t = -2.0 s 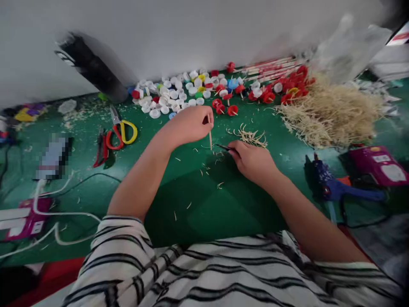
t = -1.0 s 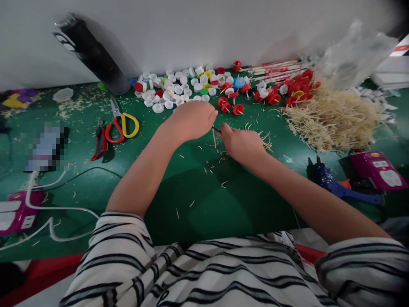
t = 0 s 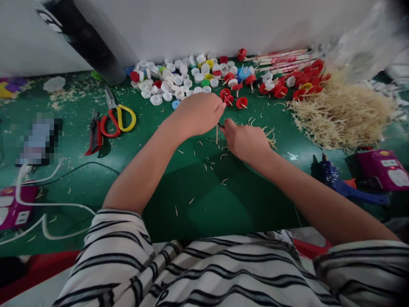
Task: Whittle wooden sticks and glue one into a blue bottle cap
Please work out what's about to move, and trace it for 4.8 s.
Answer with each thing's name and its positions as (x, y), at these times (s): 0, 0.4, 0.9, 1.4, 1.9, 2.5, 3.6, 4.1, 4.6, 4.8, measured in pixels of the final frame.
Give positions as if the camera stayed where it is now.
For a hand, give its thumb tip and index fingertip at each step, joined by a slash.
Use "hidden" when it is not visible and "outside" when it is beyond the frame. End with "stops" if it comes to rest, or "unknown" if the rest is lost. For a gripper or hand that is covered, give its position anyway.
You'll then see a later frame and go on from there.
black utility knife: (223, 127) (221, 128) (220, 137) (222, 130) (221, 138) (222, 140) (224, 129) (221, 128) (222, 139) (222, 136)
left hand: (222, 105)/(213, 122) (221, 103)/(212, 120) (220, 103)/(210, 119) (221, 104)/(213, 122) (221, 104)/(211, 120) (216, 104)/(206, 115) (219, 108)/(213, 121) stops
right hand: (223, 130)/(226, 129) (221, 134)/(225, 133) (221, 139)/(225, 141) (223, 133)/(227, 134) (224, 142)/(226, 141) (234, 150)/(228, 144) (225, 132)/(229, 130) (221, 132)/(227, 131) (222, 142)/(226, 141) (223, 137)/(228, 136)

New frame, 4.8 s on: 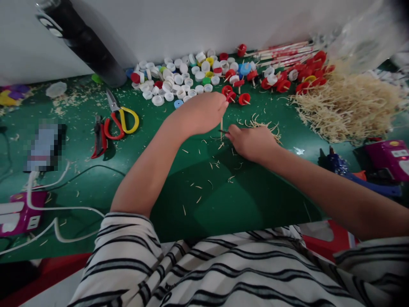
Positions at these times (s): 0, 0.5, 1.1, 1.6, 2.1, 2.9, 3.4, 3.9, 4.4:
black utility knife: (226, 133) (226, 136) (228, 138) (235, 141) (233, 140) (239, 142) (243, 137) hidden hidden
left hand: (226, 104)/(217, 117) (227, 104)/(218, 118) (222, 106)/(213, 118) (231, 110)/(222, 122) (235, 107)/(226, 121) (230, 109)/(218, 123) (231, 111)/(218, 122) (268, 149)/(250, 156) (273, 155)/(253, 160)
right hand: (228, 134)/(232, 133) (227, 140)/(231, 137) (244, 145)/(232, 137) (246, 148)/(240, 144) (241, 145)/(240, 143) (241, 145)/(245, 147) (240, 137)/(240, 137) (244, 146)/(239, 141) unknown

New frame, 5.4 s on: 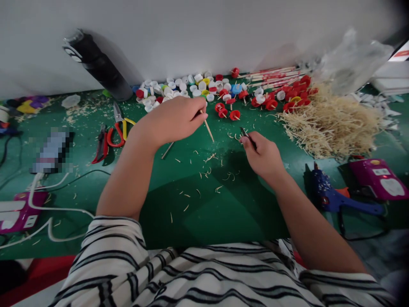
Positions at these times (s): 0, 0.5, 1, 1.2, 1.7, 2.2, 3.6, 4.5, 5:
thin wooden stick: (208, 127) (214, 133) stops
black utility knife: (250, 140) (251, 140) (234, 143) (239, 144) (245, 144) (242, 148) (244, 141) (241, 137) (241, 138)
left hand: (203, 115)/(199, 121) (212, 127)/(209, 131) (214, 125)/(213, 129) (215, 125)/(215, 129) (216, 124)/(220, 128) (216, 125)/(217, 129) stops
right hand: (243, 139)/(245, 147) (244, 139)/(243, 145) (240, 148)/(231, 137) (243, 149)/(236, 144) (236, 148)/(230, 128) (235, 151)/(229, 143) (232, 148)/(221, 143) (234, 142)/(236, 144) (234, 143)/(235, 147)

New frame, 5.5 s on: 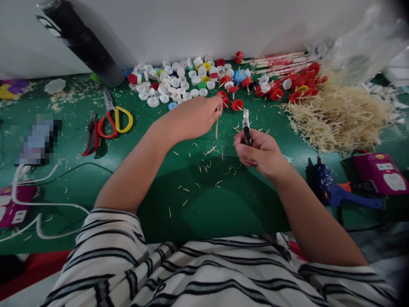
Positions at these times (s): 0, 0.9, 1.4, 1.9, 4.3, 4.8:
black utility knife: (247, 133) (251, 131) (255, 129) (255, 129) (270, 120) (271, 120)
right hand: (233, 147)/(238, 144) (238, 150)/(243, 145) (240, 148)/(247, 144) (242, 149)/(247, 144) (246, 127)/(255, 132) (247, 126)/(251, 130)

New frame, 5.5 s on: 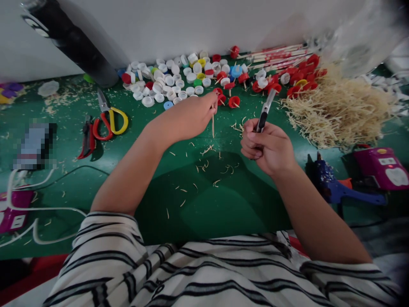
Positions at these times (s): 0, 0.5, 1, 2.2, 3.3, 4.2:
black utility knife: (263, 118) (267, 116) (267, 116) (268, 117) (273, 117) (254, 120)
right hand: (243, 134)/(251, 131) (247, 132)/(253, 127) (249, 130)/(257, 129) (243, 138)/(252, 135) (252, 129)/(260, 137) (250, 119)/(242, 125)

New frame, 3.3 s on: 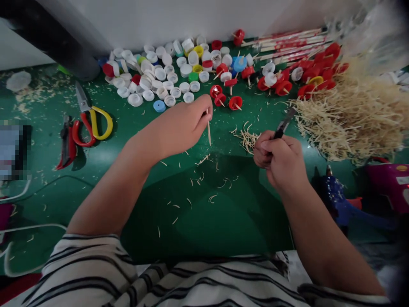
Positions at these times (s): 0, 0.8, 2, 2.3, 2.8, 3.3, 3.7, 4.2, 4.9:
thin wooden stick: (208, 128) hidden (215, 137) (215, 139) (216, 136) stops
black utility knife: (281, 130) (258, 133) (229, 140) (226, 140) (226, 143) (229, 144) (223, 148) (227, 141) (227, 142)
right hand: (254, 141)/(263, 152) (254, 133)/(243, 138) (227, 141)/(235, 147) (226, 144)/(233, 149) (226, 148)/(232, 151) stops

